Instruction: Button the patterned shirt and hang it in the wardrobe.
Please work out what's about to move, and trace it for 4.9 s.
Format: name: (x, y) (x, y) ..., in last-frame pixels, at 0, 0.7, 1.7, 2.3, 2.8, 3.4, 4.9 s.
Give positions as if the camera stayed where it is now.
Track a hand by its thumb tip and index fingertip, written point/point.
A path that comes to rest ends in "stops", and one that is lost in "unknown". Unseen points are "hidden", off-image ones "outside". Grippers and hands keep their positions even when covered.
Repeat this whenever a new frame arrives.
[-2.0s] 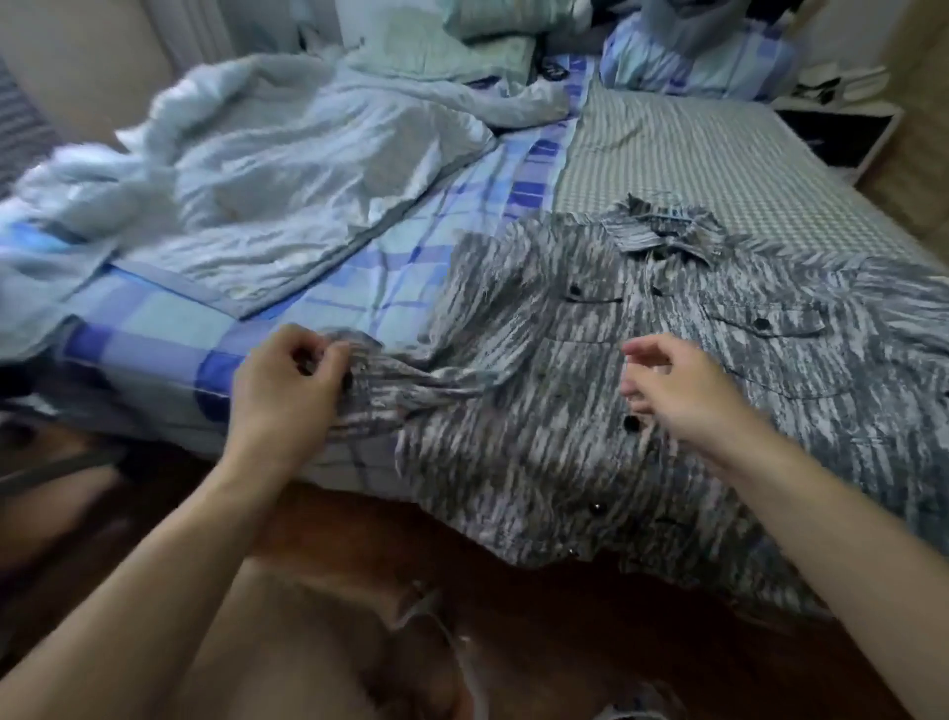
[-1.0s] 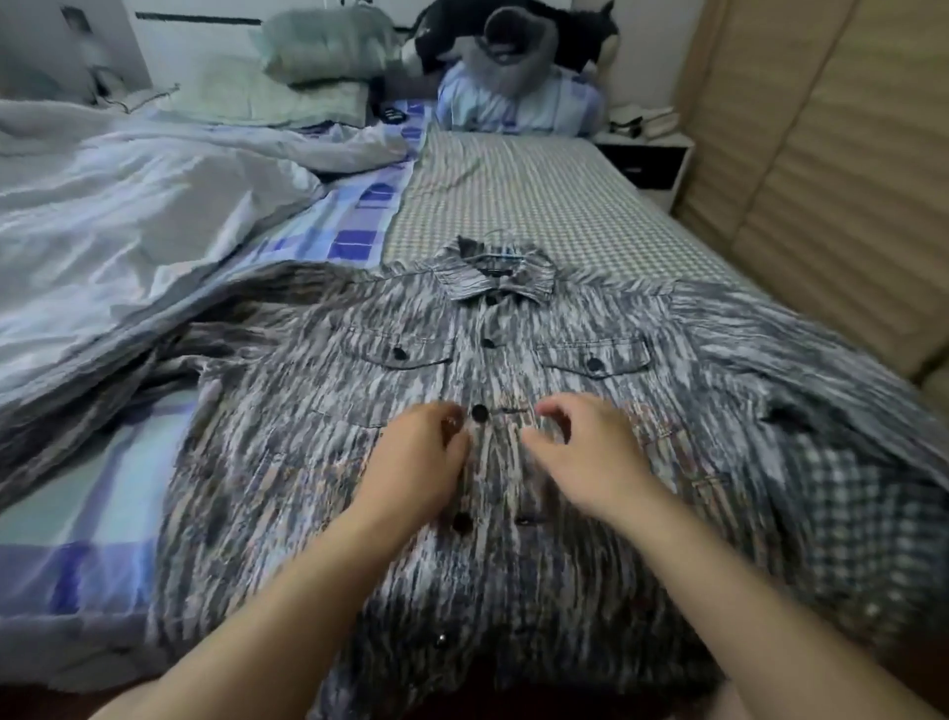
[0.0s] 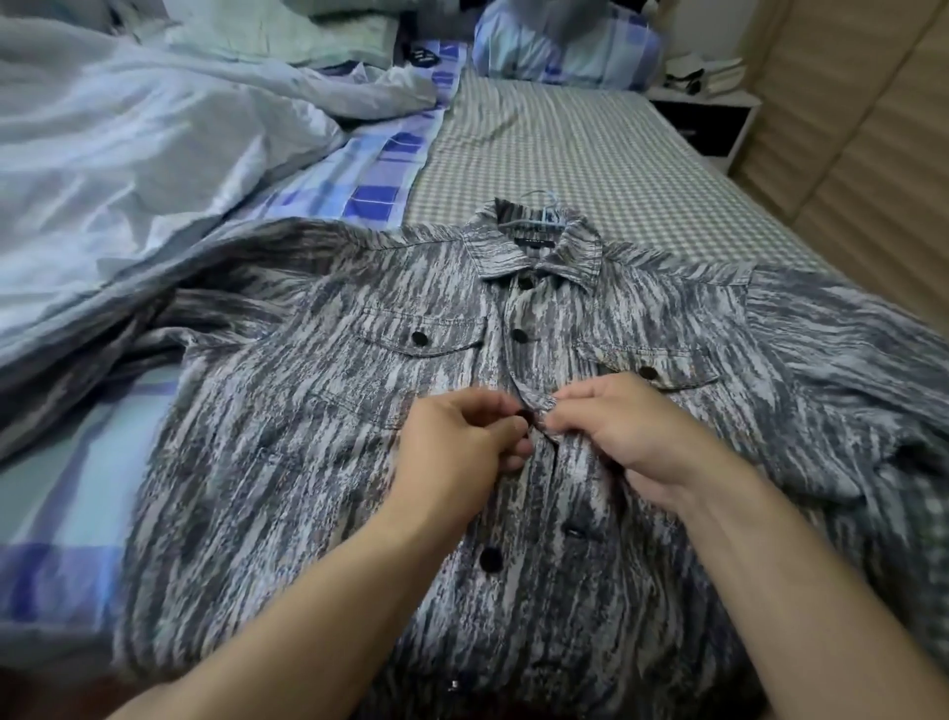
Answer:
grey patterned button-up shirt: (526, 434) (528, 429) (518, 429) (526, 425) (530, 423) (533, 427) (510, 444)
left hand: (517, 426)/(521, 420) (517, 422)/(523, 420) (528, 393)/(521, 427) (504, 420)/(485, 417) (519, 417)/(497, 407) (513, 409)/(493, 396) (264, 382)/(287, 378)
right hand: (542, 433)/(554, 443) (545, 419)/(546, 441) (517, 423)/(521, 414) (542, 402)/(511, 395) (537, 388)/(517, 386) (525, 413)/(523, 419) (539, 581)/(492, 562)

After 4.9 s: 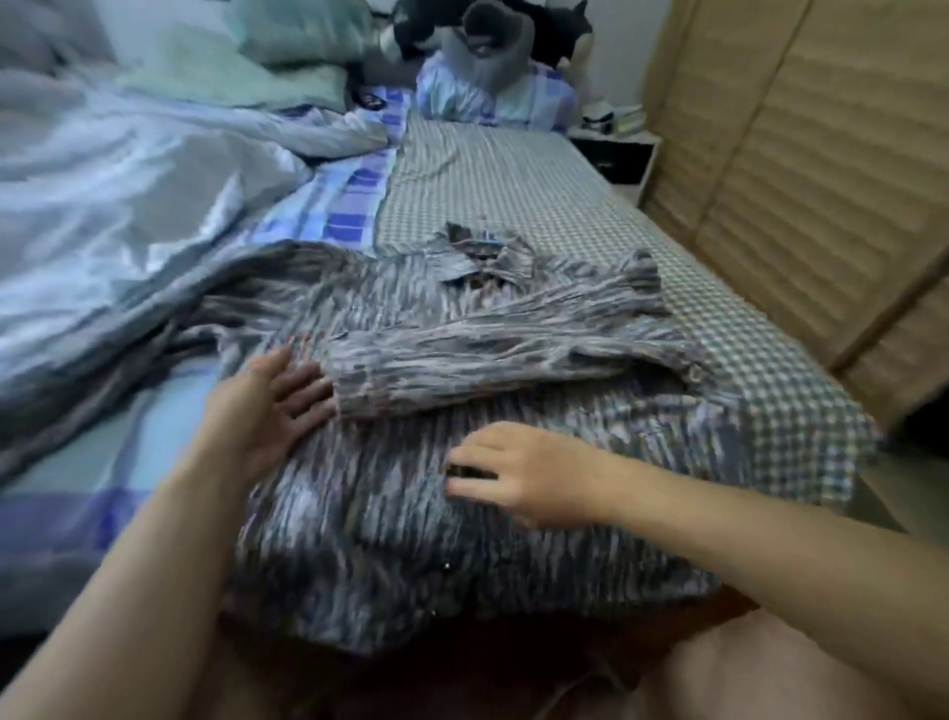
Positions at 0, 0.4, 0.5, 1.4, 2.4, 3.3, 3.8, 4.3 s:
grey patterned button-up shirt: (474, 416) (468, 407) (467, 408) (453, 408) (457, 397) stops
left hand: (294, 354)/(307, 353) (342, 345)/(352, 379) (354, 362)/(361, 393) (360, 386)/(363, 402) (380, 371)/(385, 379) (372, 378)/(365, 390) (363, 371)/(360, 390) (364, 381)/(370, 396)
right hand: (501, 477)/(468, 470) (497, 440)/(486, 395) (504, 447)/(491, 412) (402, 392)/(409, 391) (393, 353)/(387, 364) (383, 355)/(377, 364) (378, 359)/(374, 362) (388, 380)/(375, 375)

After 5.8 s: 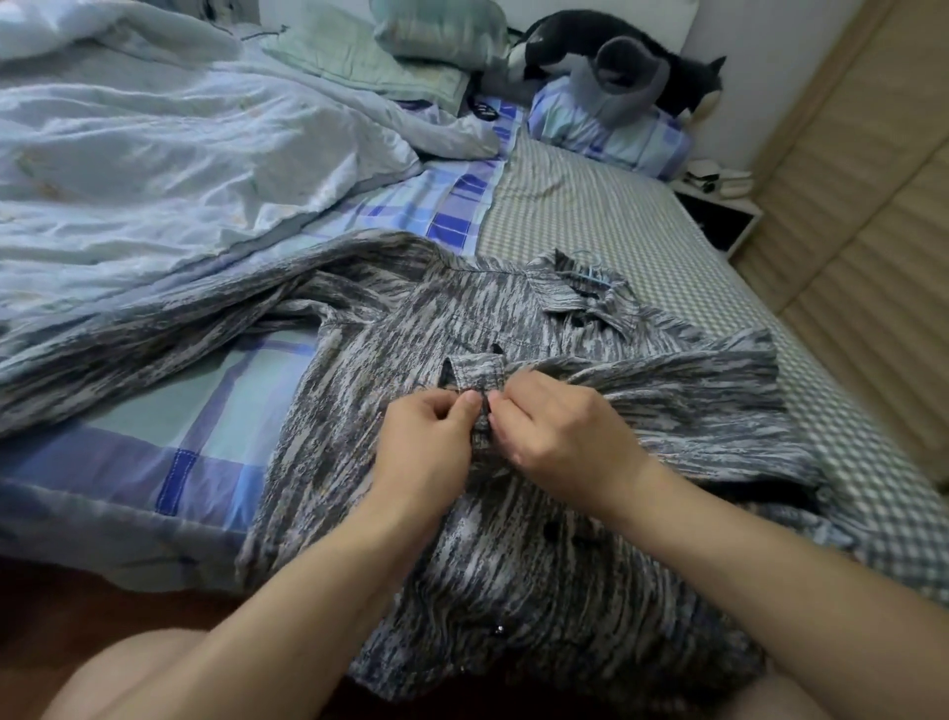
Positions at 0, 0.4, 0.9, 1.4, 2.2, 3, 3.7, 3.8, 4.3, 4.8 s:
grey patterned button-up shirt: (560, 453) (545, 464) (581, 454) (615, 453) (579, 464) stops
left hand: (478, 390)/(488, 420) (477, 397)/(490, 424) (573, 418)/(585, 375) (616, 430)/(623, 399) (519, 420)/(531, 402) (539, 524)/(540, 512) (569, 529)/(568, 528) (566, 536)/(568, 533) (563, 539)/(570, 536) (554, 512)/(556, 529)
right hand: (503, 393)/(512, 408) (494, 473)/(503, 384) (861, 333)/(839, 303) outside (740, 475)/(728, 432) (623, 562)/(612, 556) (595, 531)/(588, 519) (590, 535)/(590, 526) (575, 556)/(572, 523) (561, 561)/(565, 522)

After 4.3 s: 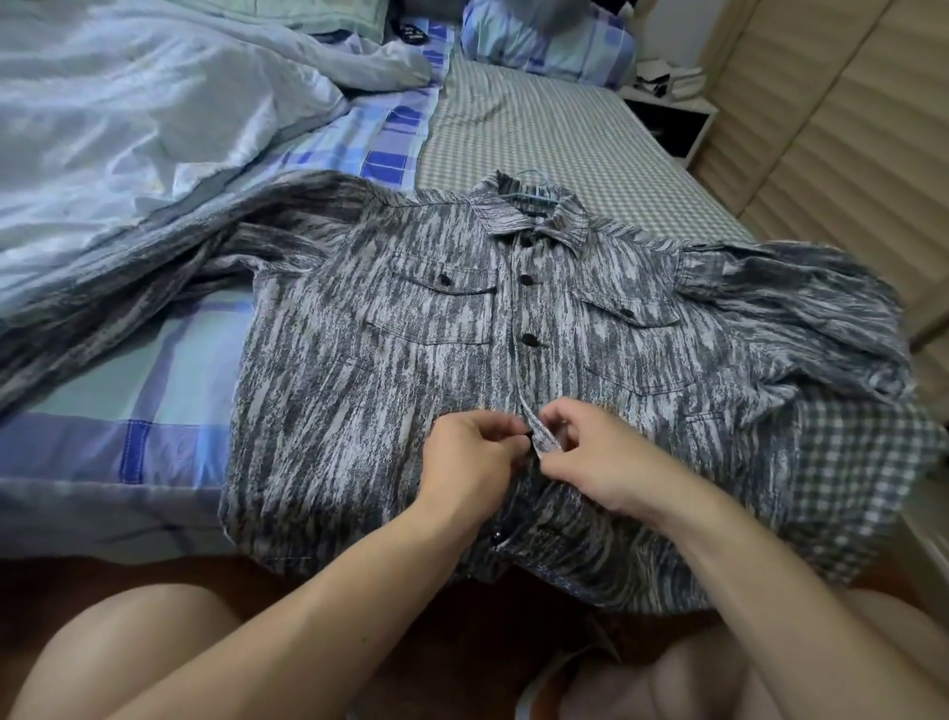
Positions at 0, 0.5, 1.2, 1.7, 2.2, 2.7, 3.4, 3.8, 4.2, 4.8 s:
left hand: (525, 445)/(530, 440) (514, 422)/(516, 436) (506, 454)/(495, 430) (519, 449)/(508, 433) (515, 450)/(501, 433) (518, 443)/(499, 430) (520, 438)/(498, 422) (522, 433)/(499, 419) (525, 447)/(500, 429) (514, 439)/(492, 434)
right hand: (535, 456)/(530, 428) (523, 464)/(523, 428) (539, 420)/(521, 416) (543, 420)/(528, 424) (548, 415)/(536, 422) (531, 413)/(526, 418) (525, 440)/(514, 435) (539, 423)/(514, 416) (535, 414)/(529, 417) (524, 433)/(532, 442)

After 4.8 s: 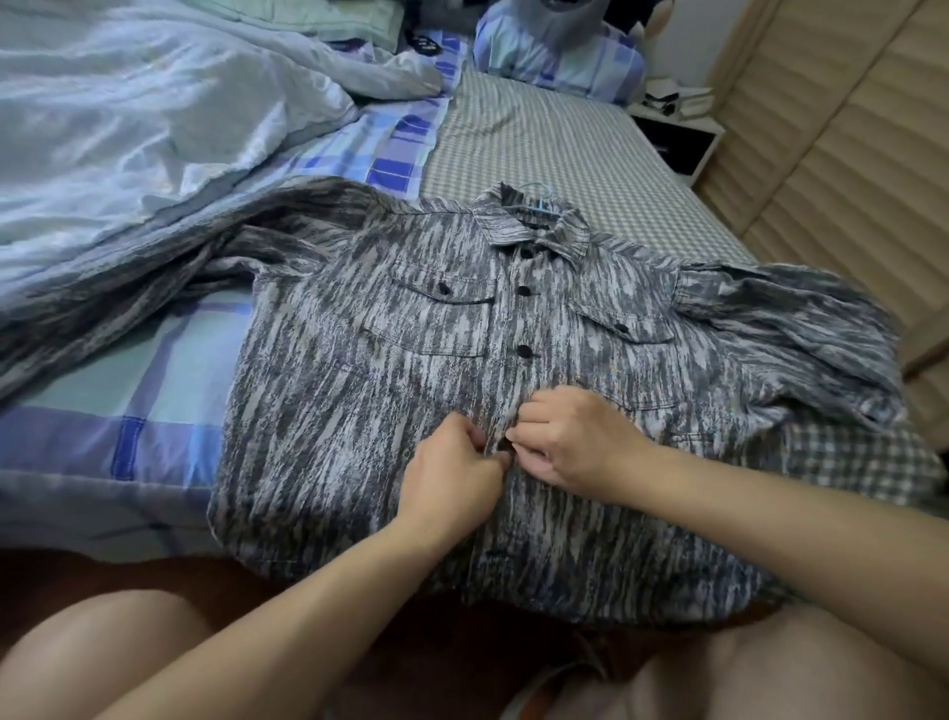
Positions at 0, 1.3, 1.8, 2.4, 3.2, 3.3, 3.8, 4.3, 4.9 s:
grey patterned button-up shirt: (519, 386) (531, 409) (602, 277) (546, 281) (536, 268) (538, 264) (547, 315) (541, 311) (536, 308)
left hand: (505, 449)/(482, 444) (325, 495)/(257, 524) (293, 160)/(273, 204) (520, 353)/(532, 294) (488, 341)/(514, 293) (456, 326)/(513, 285) (499, 442)/(529, 403) (510, 339)/(484, 331) (509, 360)/(521, 362)
right hand: (514, 444)/(522, 453) (738, 510)/(779, 499) (922, 208)/(915, 222) (655, 294)/(705, 231) (619, 336)/(562, 276) (620, 335)/(567, 286) (614, 491)/(584, 421) (553, 387)/(549, 365) (564, 357)/(547, 339)

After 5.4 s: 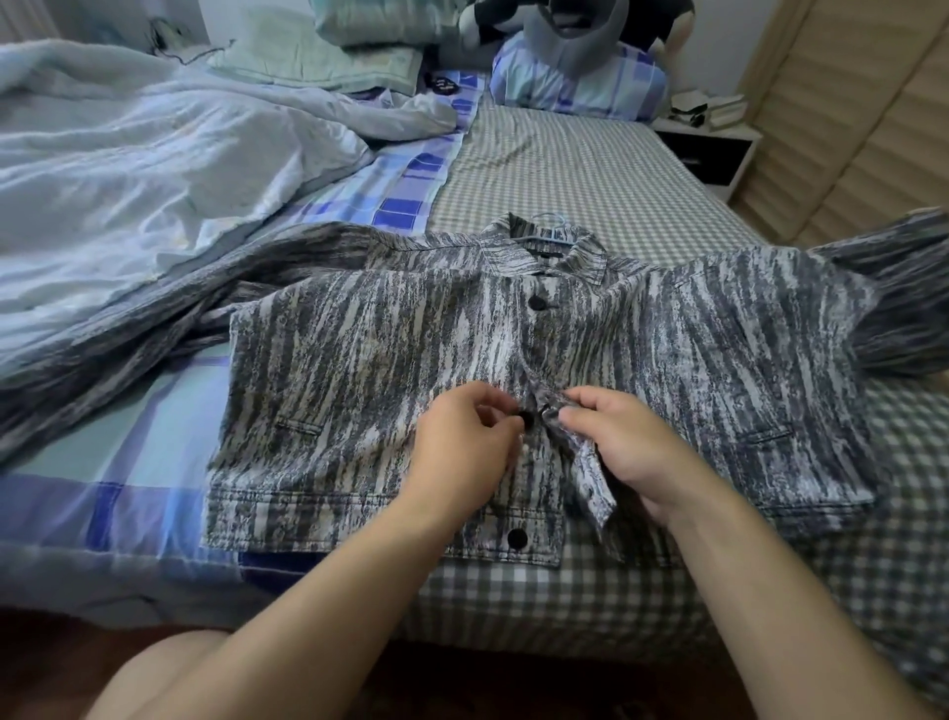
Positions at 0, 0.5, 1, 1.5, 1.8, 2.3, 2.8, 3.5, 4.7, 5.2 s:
grey patterned button-up shirt: (537, 356) (536, 358) (536, 361) (532, 363) (531, 361) (527, 345) (517, 346) stops
left hand: (516, 416)/(521, 409) (513, 427)/(525, 431) (515, 427)/(529, 433) (528, 396)/(521, 424) (517, 411)/(506, 412) (512, 390)/(495, 390) (509, 416)/(488, 396) (507, 417)/(493, 399) (529, 434)/(512, 405) (522, 430)/(505, 401)
right hand: (555, 409)/(545, 391) (533, 400)/(534, 420) (526, 413)/(530, 421) (542, 453)/(516, 415) (557, 417)/(534, 401) (548, 383)/(526, 372) (544, 382)/(526, 387) (551, 385)/(546, 395) (531, 391)/(512, 393) (531, 388)/(532, 398)

